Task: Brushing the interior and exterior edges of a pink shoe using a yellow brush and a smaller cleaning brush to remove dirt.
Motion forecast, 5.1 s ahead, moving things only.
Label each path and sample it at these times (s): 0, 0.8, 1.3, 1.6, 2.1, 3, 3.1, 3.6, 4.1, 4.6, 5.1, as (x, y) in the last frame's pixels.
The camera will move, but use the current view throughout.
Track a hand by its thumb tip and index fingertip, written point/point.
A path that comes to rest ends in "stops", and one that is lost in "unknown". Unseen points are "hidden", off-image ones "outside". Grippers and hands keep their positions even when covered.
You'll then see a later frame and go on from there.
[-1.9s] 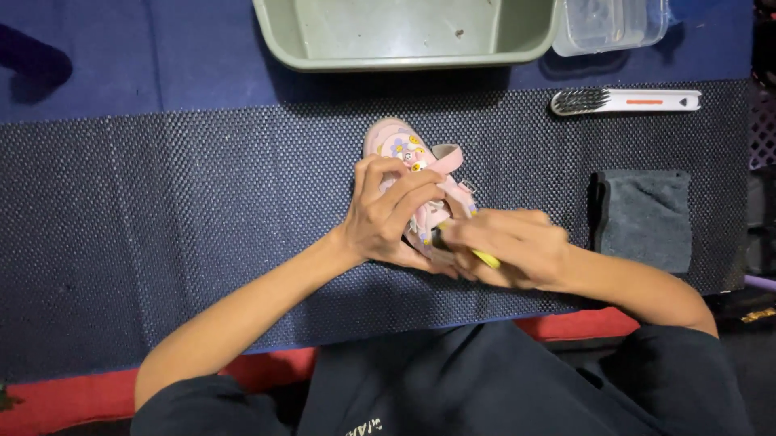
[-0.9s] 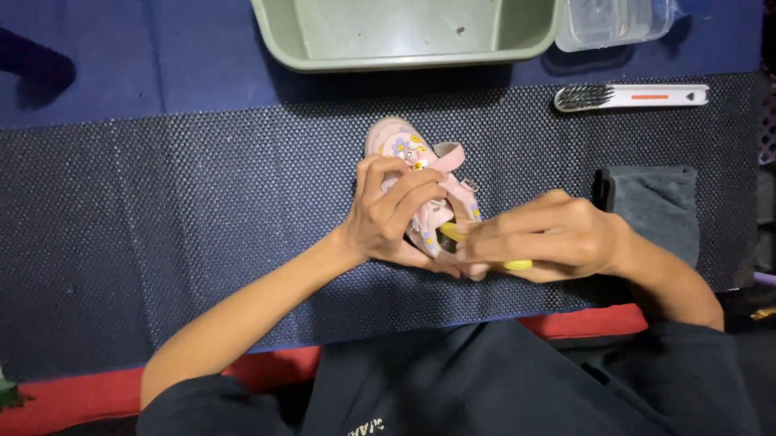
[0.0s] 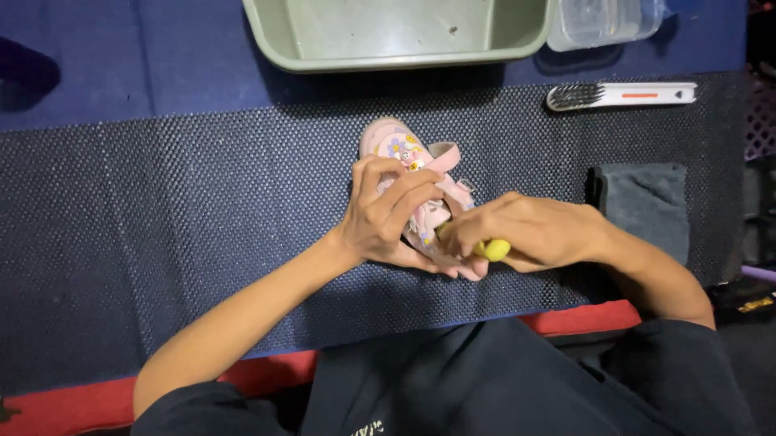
yellow brush: (470, 241) (473, 233) (466, 244) (468, 249) (461, 253) (472, 234) (479, 239) (470, 236) (474, 245) (477, 250) (489, 252)
right hand: (494, 260)/(460, 257) (493, 249)/(472, 248) (487, 277)/(469, 263) (486, 287)/(469, 276) (468, 286)/(461, 280) (476, 253)/(473, 254) (485, 259)/(479, 262) (485, 254)/(485, 249) (488, 267)/(489, 263) (497, 283)/(475, 269) (476, 278)/(466, 263)

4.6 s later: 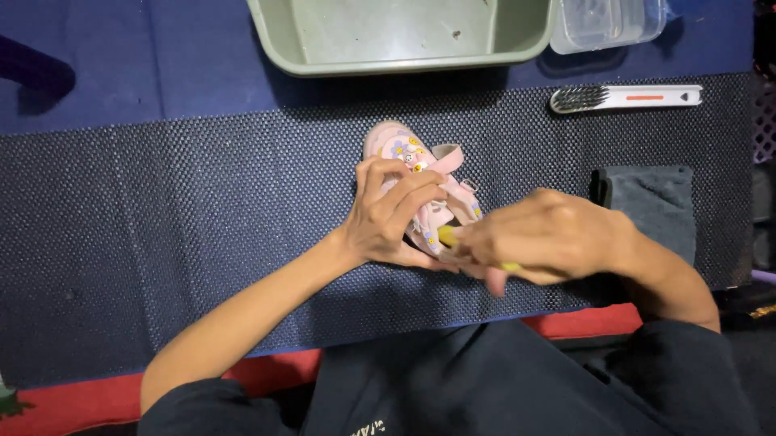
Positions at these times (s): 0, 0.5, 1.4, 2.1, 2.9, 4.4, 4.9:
yellow brush: (477, 251) (489, 252) (495, 250) (490, 274) (491, 299) (502, 284) (508, 280)
left hand: (454, 272)/(443, 195) (458, 274)/(442, 195) (455, 279)/(441, 196) (458, 274)/(437, 194) (442, 276)/(434, 223) (455, 272)/(448, 197) (460, 272)/(446, 197)
right hand: (495, 283)/(475, 269) (476, 278)/(467, 264) (484, 253)/(469, 238) (472, 301)/(483, 287) (482, 376)/(495, 327) (538, 331)/(527, 315) (570, 334)/(538, 313)

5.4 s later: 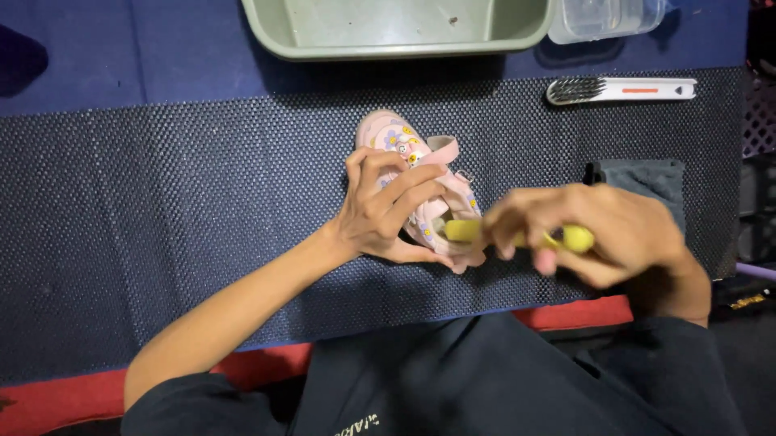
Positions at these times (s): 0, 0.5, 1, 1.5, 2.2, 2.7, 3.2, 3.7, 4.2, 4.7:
yellow brush: (517, 236) (496, 233) (500, 231) (496, 217) (494, 218) (486, 200) (537, 256) (467, 237) (459, 279) (451, 278)
left hand: (456, 271)/(440, 187) (458, 271)/(439, 188) (457, 266)/(443, 183) (455, 264)/(443, 184) (453, 260)/(435, 177) (451, 262)/(424, 180) (447, 261)/(415, 185) (443, 253)/(411, 198) (448, 262)/(406, 196) (444, 261)/(404, 198)
right hand: (535, 259)/(541, 259) (515, 253)/(519, 241) (505, 252)/(504, 261) (510, 239)/(517, 243) (512, 239)/(535, 248) (490, 214)/(527, 215) (527, 304)/(550, 270) (462, 265)/(459, 257) (457, 321)/(450, 325) (448, 316)/(440, 316)

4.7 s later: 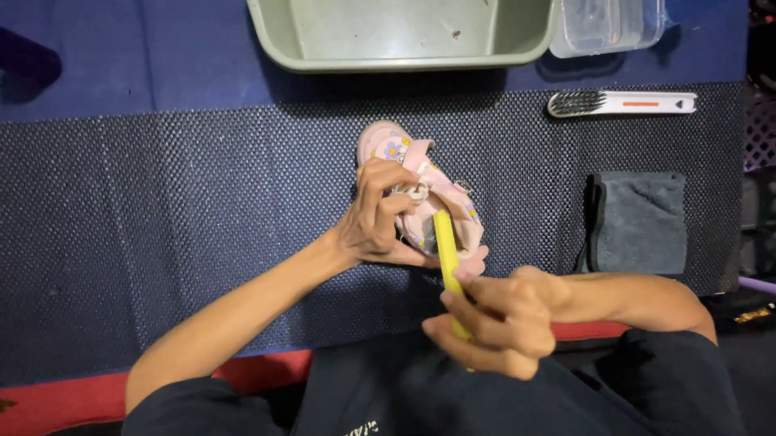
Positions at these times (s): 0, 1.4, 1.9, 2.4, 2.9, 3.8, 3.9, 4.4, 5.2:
yellow brush: (453, 286) (459, 266) (456, 258) (451, 257) (465, 244) (484, 251) (500, 263) (505, 272) (481, 247)
left hand: (447, 268)/(408, 206) (446, 267)/(408, 204) (442, 266)/(408, 203) (445, 264)/(407, 204) (450, 261)/(410, 191) (456, 270)/(417, 207) (449, 264)/(423, 194) (449, 263)/(420, 197) (449, 264)/(416, 199)
right hand: (450, 324)/(442, 323) (465, 321)/(449, 301) (457, 290)/(444, 282) (455, 298)/(441, 289) (478, 278)/(466, 276) (503, 290)/(487, 282) (525, 300)/(501, 278) (524, 326)/(511, 304) (495, 278)/(483, 277)

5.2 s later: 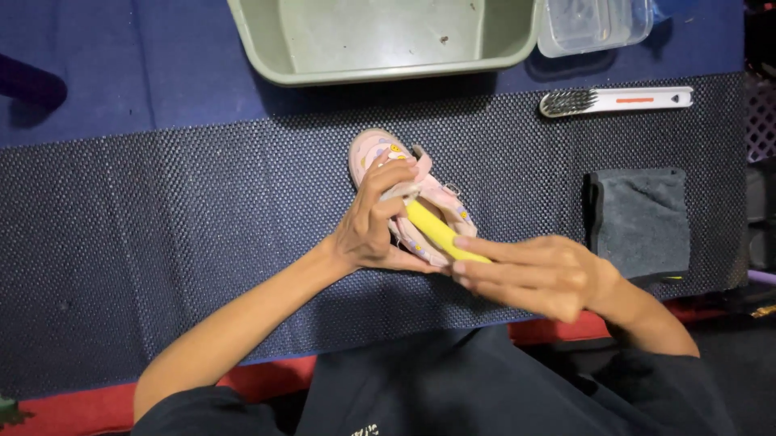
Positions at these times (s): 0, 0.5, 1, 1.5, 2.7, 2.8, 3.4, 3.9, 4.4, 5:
yellow brush: (468, 254) (480, 262) (497, 263) (475, 253) (559, 265) (527, 261) (466, 232) (451, 218) (453, 221) (465, 225)
left hand: (441, 271)/(404, 208) (446, 269)/(406, 203) (444, 268)/(403, 201) (443, 269)/(404, 202) (419, 197)/(424, 170) (423, 195)/(419, 173) (424, 191)/(409, 177) (437, 206)/(437, 173) (434, 199)/(440, 169) (435, 199)/(439, 170)
right hand: (482, 285)/(471, 284) (491, 295)/(480, 288) (509, 297)/(502, 287) (485, 284)/(478, 279) (582, 285)/(585, 254) (538, 281)/(536, 261) (487, 264)/(465, 232) (467, 230)/(459, 220) (458, 233)/(462, 229) (468, 237)/(473, 236)

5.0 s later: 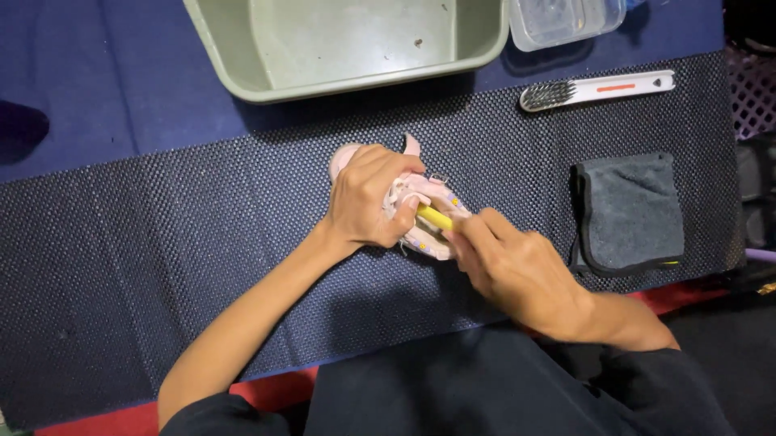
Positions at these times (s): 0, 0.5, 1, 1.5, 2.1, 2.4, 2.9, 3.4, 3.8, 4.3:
yellow brush: (451, 225) (464, 234) (486, 234) (446, 222) (459, 233) (452, 216) (435, 221) (445, 224) stops
left hand: (420, 201)/(422, 171) (414, 201)/(419, 175) (415, 201)/(419, 173) (416, 204)/(421, 171) (411, 282)/(424, 155) (416, 248)/(423, 156) (417, 251)/(418, 163) (419, 250)/(411, 158) stops
right hand: (455, 237)/(460, 236) (474, 243)/(476, 250) (504, 233)/(487, 219) (450, 242)/(465, 236) (478, 259)/(454, 236) (467, 227)/(447, 202) (461, 243)/(449, 227) (466, 239)/(469, 234) (439, 241)/(443, 228) (459, 239)/(448, 225)

